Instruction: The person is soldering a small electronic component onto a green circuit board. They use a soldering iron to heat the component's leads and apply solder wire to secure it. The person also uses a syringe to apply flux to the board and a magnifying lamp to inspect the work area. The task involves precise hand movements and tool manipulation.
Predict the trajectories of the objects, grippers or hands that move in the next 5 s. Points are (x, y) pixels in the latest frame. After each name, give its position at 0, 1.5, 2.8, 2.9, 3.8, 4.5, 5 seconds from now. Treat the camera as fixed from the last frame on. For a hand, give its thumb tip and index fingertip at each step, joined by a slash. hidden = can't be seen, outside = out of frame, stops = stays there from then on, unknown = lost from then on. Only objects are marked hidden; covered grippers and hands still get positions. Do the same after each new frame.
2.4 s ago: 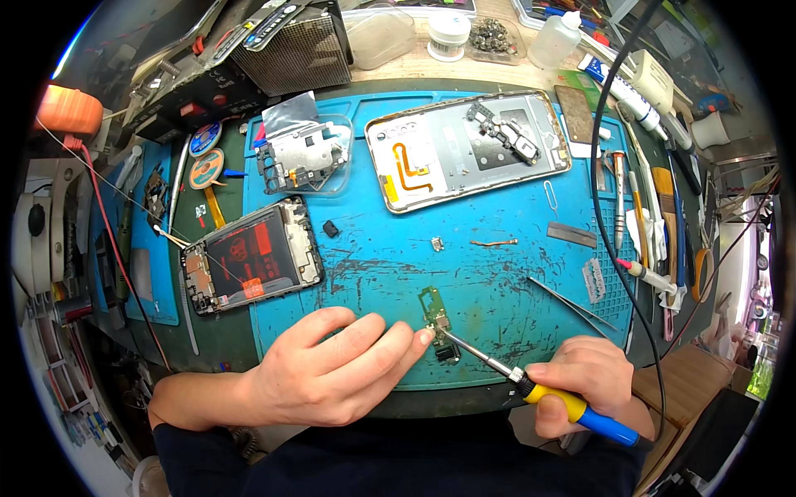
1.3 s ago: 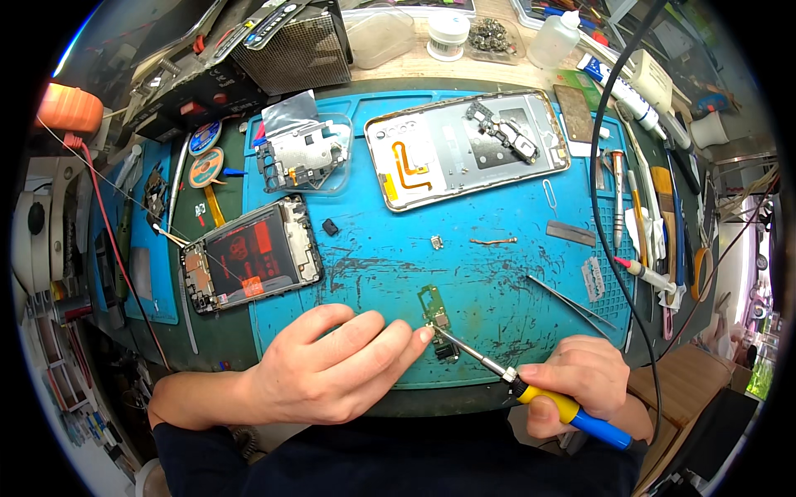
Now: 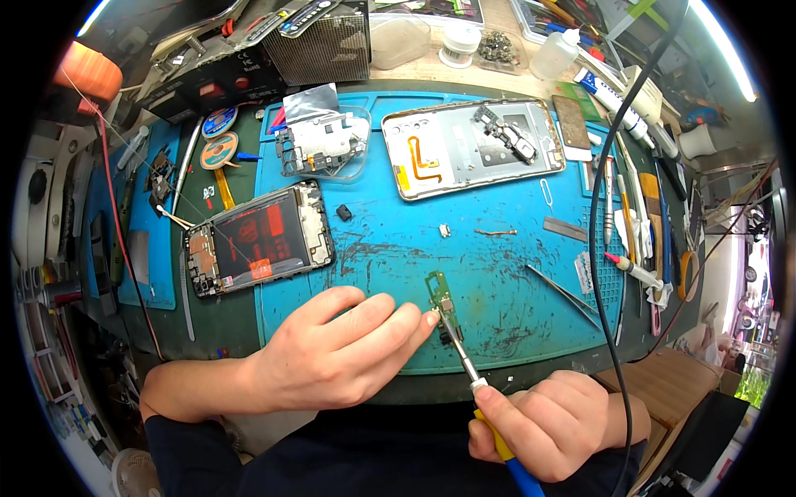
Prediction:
blue and yellow soldering iron: (488, 416) hidden (499, 292) (503, 282) (577, 368) (561, 357) (559, 360)
small green circuit board: (444, 307) (449, 309) (438, 309) (435, 317) (451, 328) stops
long thin solder wire: (187, 199) hidden (259, 240) (259, 240) (226, 145) (236, 173) (234, 175)
left hand: (388, 341)/(424, 315) (402, 325)/(434, 305) (300, 320)/(313, 301) (282, 325)/(291, 304) (409, 316)/(422, 312) stops

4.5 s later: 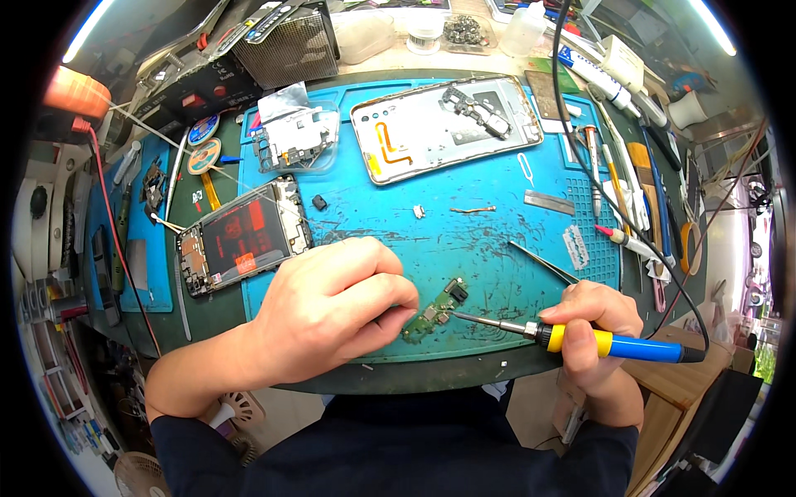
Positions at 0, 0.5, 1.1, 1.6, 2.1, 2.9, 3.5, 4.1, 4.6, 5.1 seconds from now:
blue and yellow soldering iron: (557, 337) (555, 340) (553, 342) (558, 347) (552, 346) (558, 346) (550, 346) (550, 346) (597, 337) (619, 313)
small green circuit board: (435, 311) (435, 311) (435, 311) (435, 311) (435, 311) (435, 311) (435, 311) (435, 311) (441, 309) (439, 328)
long thin solder wire: (214, 169) (212, 172) (209, 173) (210, 173) (212, 171) (221, 163) (221, 168) (230, 159) (175, 194) (191, 138)
left hand: (391, 306)/(405, 300) (391, 307)/(403, 300) (391, 307)/(403, 299) (390, 308)/(406, 301) (398, 307)/(411, 299) (397, 306)/(411, 292) (399, 305)/(412, 295) (397, 301)/(411, 291) (380, 338)/(391, 333) (432, 308)/(442, 306)
right hand: (555, 323)/(547, 318) (551, 328)/(545, 321) (548, 331)/(544, 321) (554, 334)/(548, 325) (548, 335)/(543, 327) (550, 335)/(545, 326) (545, 336)/(540, 326) (546, 338)/(542, 326) (602, 344)/(598, 310) (623, 343)/(626, 286)

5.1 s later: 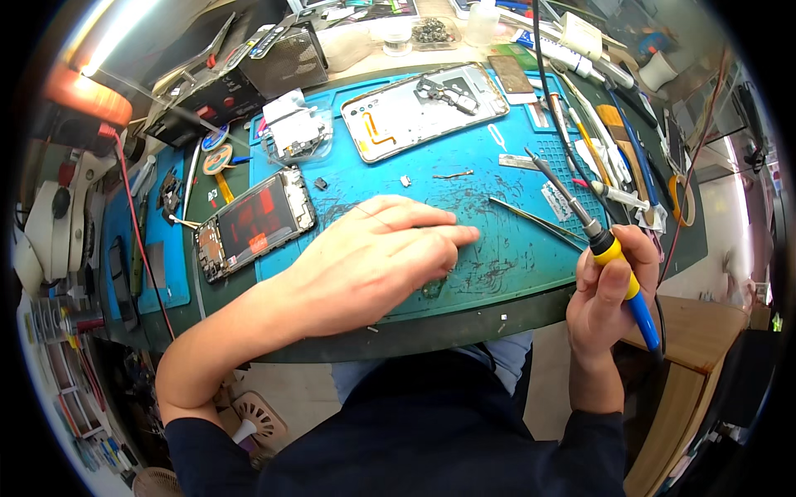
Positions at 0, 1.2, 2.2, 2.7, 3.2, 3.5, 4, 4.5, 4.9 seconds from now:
blue and yellow soldering iron: (606, 250) (576, 302) (544, 345) (546, 338) (548, 332) (548, 331) (555, 331) (546, 331) (545, 330)
small green circuit board: (434, 285) (444, 266) stops
long thin solder wire: (211, 129) (234, 182) (238, 219) stops
left hand: (427, 269)/(434, 262) (406, 278)/(413, 268) (409, 290)/(418, 285) (410, 289)/(418, 283) (409, 289)/(419, 281) stops
right hand: (614, 275)/(610, 226) (541, 339)/(562, 282) (541, 367)/(542, 324) (551, 363)/(546, 317) (546, 354)/(545, 307) (545, 357)/(543, 306) (554, 357)/(550, 307) (543, 353)/(543, 305) (541, 355)/(540, 306)

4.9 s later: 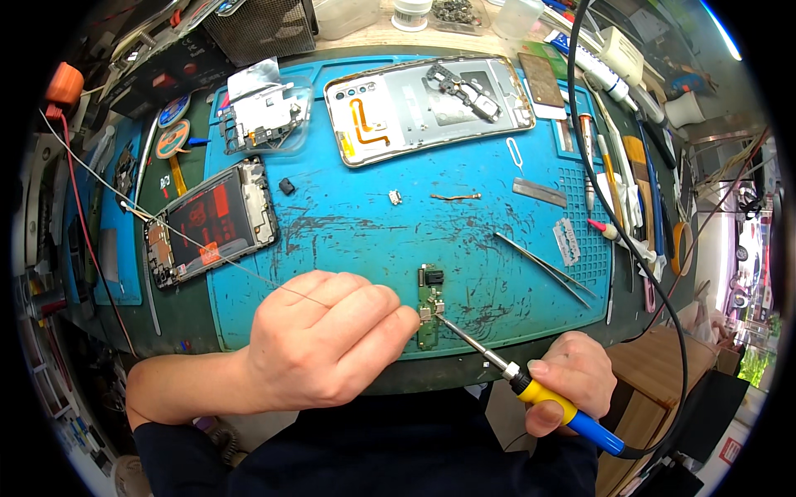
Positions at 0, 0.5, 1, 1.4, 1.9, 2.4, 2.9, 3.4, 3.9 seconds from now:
blue and yellow soldering iron: (532, 391) (539, 391) (537, 390) (536, 390) (545, 392) (577, 371) (596, 343) (594, 335) (549, 365)
small green circuit board: (429, 308) (429, 308) (429, 308) (429, 308) (429, 308) (429, 308) (405, 300) (380, 292) (383, 288)
long thin solder wire: (178, 232) (178, 231) (180, 233) (180, 232) (176, 225) (182, 217) stops
left hand: (382, 314)/(399, 317) (385, 317)/(402, 317) (390, 320)/(409, 313) (387, 321)/(409, 312) (388, 317)/(408, 312) (275, 342)/(276, 296) (372, 296)/(403, 256) (370, 323)/(394, 238) (292, 303)/(292, 293)
right hand: (523, 417)/(531, 363) (537, 410)/(539, 367) (530, 408)/(535, 363) (527, 407)/(534, 363) (541, 412)/(542, 366) (587, 404)/(579, 345) (621, 360)/(595, 310) (595, 357)/(603, 300) (525, 373)/(558, 336)

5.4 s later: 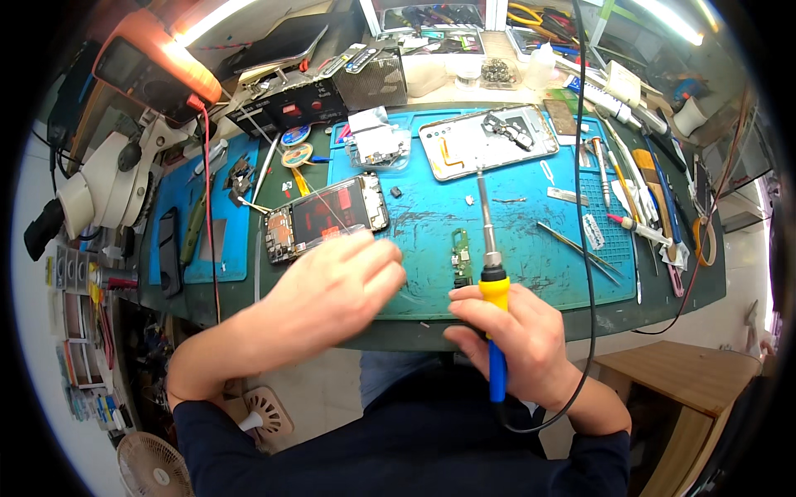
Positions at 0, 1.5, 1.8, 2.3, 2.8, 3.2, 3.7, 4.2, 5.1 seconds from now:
blue and yellow soldering iron: (495, 288) (534, 273) (549, 295) (545, 318) (537, 316) (539, 315) (535, 313) stops
long thin solder wire: (317, 195) (335, 132) (336, 127) (339, 127) (348, 123) (352, 117) (358, 116) (363, 122) (363, 121)
left hand: (380, 301)/(387, 288) (429, 296)/(441, 286) (429, 269)/(436, 259) (429, 279)/(435, 266) (429, 279)/(438, 265) (429, 277)/(439, 261) stops
right hand: (453, 331)/(455, 303) (471, 317)/(494, 273) (536, 335)/(546, 271) (537, 323)/(539, 295) (530, 324)/(532, 292) (532, 322)/(536, 293) (531, 316)/(535, 294) stops

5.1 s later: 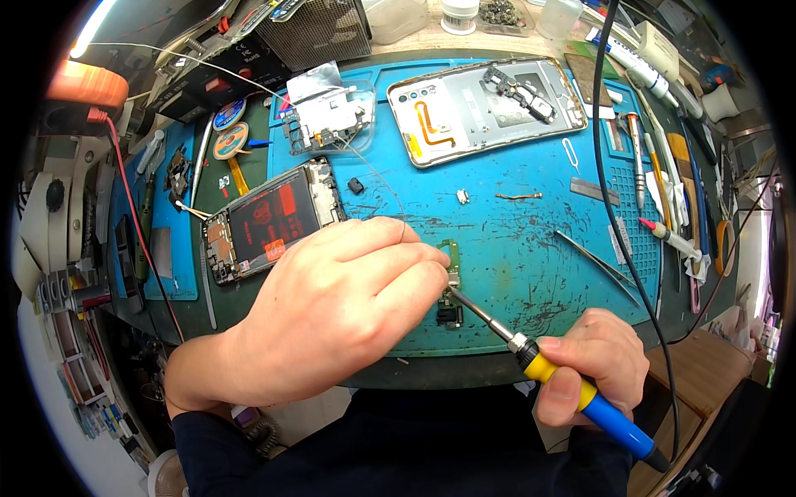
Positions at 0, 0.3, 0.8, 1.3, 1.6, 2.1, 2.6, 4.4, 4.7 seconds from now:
blue and yellow soldering iron: (539, 367) (539, 367) (585, 368) (574, 380) (594, 383) (565, 390) (553, 393) (561, 367) (568, 359)
small green circuit board: (451, 285) (451, 285) (450, 285) (453, 287) (454, 294) (454, 293) (452, 302) hidden (448, 304)
long thin solder wire: (281, 98) (281, 98) (250, 98) (260, 90) (257, 126) (231, 137) (243, 133) hidden (262, 137)
right hand: (537, 364)/(544, 341) (537, 365)/(545, 342) (571, 381)/(597, 352) (570, 388)/(586, 364) (597, 400)/(607, 363) (562, 417)/(575, 377) (545, 420)/(557, 383) (569, 380)/(572, 350) (580, 358)/(580, 338)

